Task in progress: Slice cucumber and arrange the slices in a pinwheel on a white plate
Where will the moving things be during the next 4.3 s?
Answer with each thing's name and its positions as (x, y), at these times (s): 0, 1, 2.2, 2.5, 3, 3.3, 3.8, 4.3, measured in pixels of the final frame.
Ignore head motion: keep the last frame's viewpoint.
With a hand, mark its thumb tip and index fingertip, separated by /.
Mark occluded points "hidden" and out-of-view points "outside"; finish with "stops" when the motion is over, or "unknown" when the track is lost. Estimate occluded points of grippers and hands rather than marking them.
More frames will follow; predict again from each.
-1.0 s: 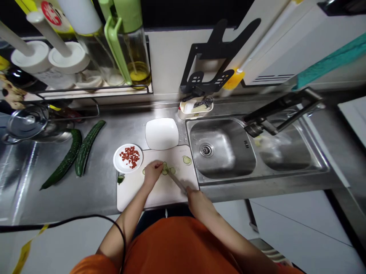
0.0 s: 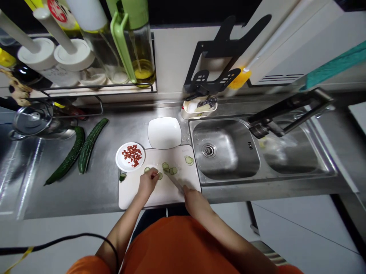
thin cucumber slice: (160, 176) (158, 174) (148, 170) stops
thin cucumber slice: (165, 165) (165, 165) (165, 165) (165, 165) (165, 165) (165, 165) (164, 165) (158, 173)
left hand: (158, 175)/(159, 175) (154, 174)/(156, 176) (144, 171)/(146, 171) (145, 171)/(146, 169) (163, 168)/(164, 166) (164, 168)/(165, 166) (164, 169)/(165, 169) (155, 174)/(157, 176)
right hand: (192, 198)/(184, 192) (184, 196)/(177, 193) (192, 202)/(183, 198) (192, 202)/(182, 198) (191, 200)/(183, 197) (190, 199)/(183, 196) (191, 200)/(183, 196) (194, 203)/(184, 197)

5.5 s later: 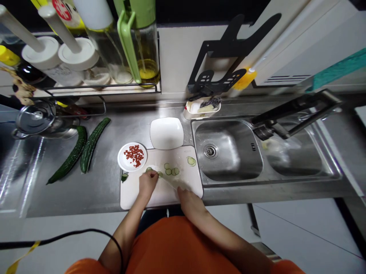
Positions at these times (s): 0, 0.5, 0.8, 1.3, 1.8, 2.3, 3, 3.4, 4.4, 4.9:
black-handled kitchen knife: (177, 187) (181, 189) (181, 188) (182, 188) (182, 188) (182, 188) (182, 189) (183, 192) (180, 188) (180, 188)
thin cucumber slice: (160, 174) (156, 172) (150, 170) stops
thin cucumber slice: (167, 165) (167, 165) (167, 165) (167, 165) (167, 166) (167, 166) (165, 167) (163, 172) stops
left hand: (156, 174)/(158, 176) (154, 173)/(155, 174) (146, 171)/(147, 170) (157, 170)/(157, 168) (165, 169)/(165, 167) (165, 168)/(166, 165) (165, 169)/(165, 167) (162, 173)/(160, 175) (158, 175)/(160, 177) (158, 175)/(160, 176)
right hand: (187, 195)/(180, 194) (195, 200)/(186, 196) (196, 201)/(186, 197) (196, 201)/(186, 197) (195, 201)/(186, 198) (195, 201)/(186, 198) (195, 201)/(187, 197) (200, 205)/(188, 200) (191, 198)/(183, 195) (190, 196)/(183, 195)

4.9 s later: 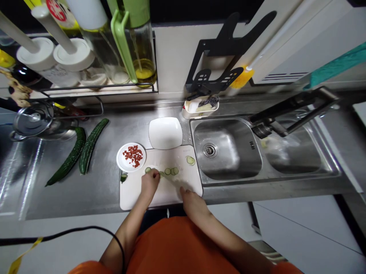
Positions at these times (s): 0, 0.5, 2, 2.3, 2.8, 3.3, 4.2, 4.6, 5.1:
thin cucumber slice: (162, 174) (162, 174) (147, 170) stops
left hand: (157, 174)/(160, 176) (157, 175)/(159, 176) (163, 171)/(165, 166) (167, 170)/(170, 168) (168, 172)/(170, 171) (161, 173)/(162, 174) stops
right hand: (190, 196)/(182, 194) (189, 195)/(181, 194) (196, 200)/(187, 197) (196, 200)/(187, 198) (195, 200)/(187, 197) (197, 201)/(187, 197) (189, 198)/(182, 196) (187, 198)/(180, 195) (193, 202)/(185, 198)

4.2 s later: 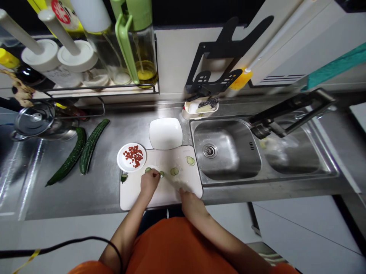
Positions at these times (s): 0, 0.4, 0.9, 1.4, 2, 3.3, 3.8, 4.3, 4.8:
thin cucumber slice: (162, 174) (162, 174) (161, 174) (150, 171) stops
thin cucumber slice: (176, 170) (176, 170) (176, 170) (176, 170) (176, 170) (166, 166) (162, 172) stops
left hand: (158, 174)/(160, 176) (158, 174)/(160, 176) (159, 174)/(160, 176) (146, 172)/(147, 173) (167, 171)/(166, 173) (165, 167)/(166, 168) (158, 173)/(160, 175) stops
right hand: (189, 198)/(182, 196) (188, 198)/(181, 195) (194, 202)/(185, 199) (196, 203)/(187, 200) (197, 203)/(188, 199) (197, 202)/(188, 198) (196, 202)/(186, 196) (191, 196)/(184, 193) (189, 196)/(183, 194)

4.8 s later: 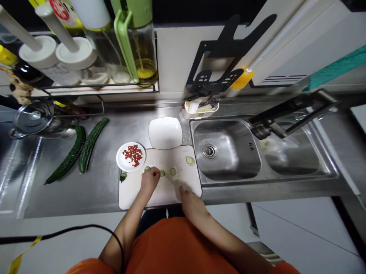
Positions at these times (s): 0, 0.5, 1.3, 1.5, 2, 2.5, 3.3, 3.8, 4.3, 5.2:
thin cucumber slice: (162, 173) (162, 173) (155, 170) (149, 169) stops
thin cucumber slice: (173, 171) (173, 171) (173, 171) (173, 171) (173, 171) (173, 171) (174, 172) (165, 170) stops
left hand: (157, 174)/(160, 174) (158, 173)/(160, 174) (154, 171)/(154, 174) (145, 170)/(146, 171) (151, 170)/(152, 167) (173, 171)/(177, 168) (176, 172)/(177, 172) (162, 170)/(163, 170) (159, 172)/(160, 175) (158, 172)/(160, 174)
right hand: (188, 196)/(182, 194) (187, 196)/(180, 192) (194, 201)/(187, 198) (195, 202)/(187, 197) (195, 202)/(187, 197) (195, 201)/(187, 196) (194, 200)/(187, 196) (199, 205)/(188, 197) (193, 197)/(184, 191) (188, 194)/(180, 189)

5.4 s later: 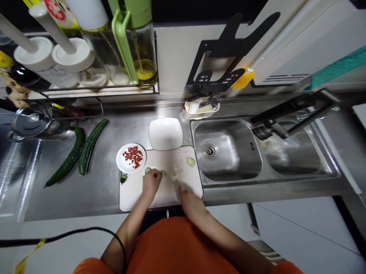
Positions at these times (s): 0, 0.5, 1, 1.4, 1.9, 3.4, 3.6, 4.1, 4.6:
black-handled kitchen knife: (179, 186) (184, 189) (186, 188) (188, 187) (197, 171) (195, 185) stops
white rounded square plate: (166, 134) (166, 134) (166, 134) (166, 134) (166, 134) (166, 134) (166, 135) (167, 143) (171, 163)
thin cucumber slice: (164, 174) (162, 173) (148, 171) stops
left hand: (159, 174)/(161, 176) (160, 173)/(160, 177) (143, 174)/(144, 173) (143, 175)/(144, 173) (144, 179)/(145, 175) (156, 147)/(152, 146) (156, 147)/(152, 145) (156, 158)/(153, 155) (158, 177)/(156, 175)
right hand: (187, 195)/(180, 191) (198, 203)/(187, 196) unknown

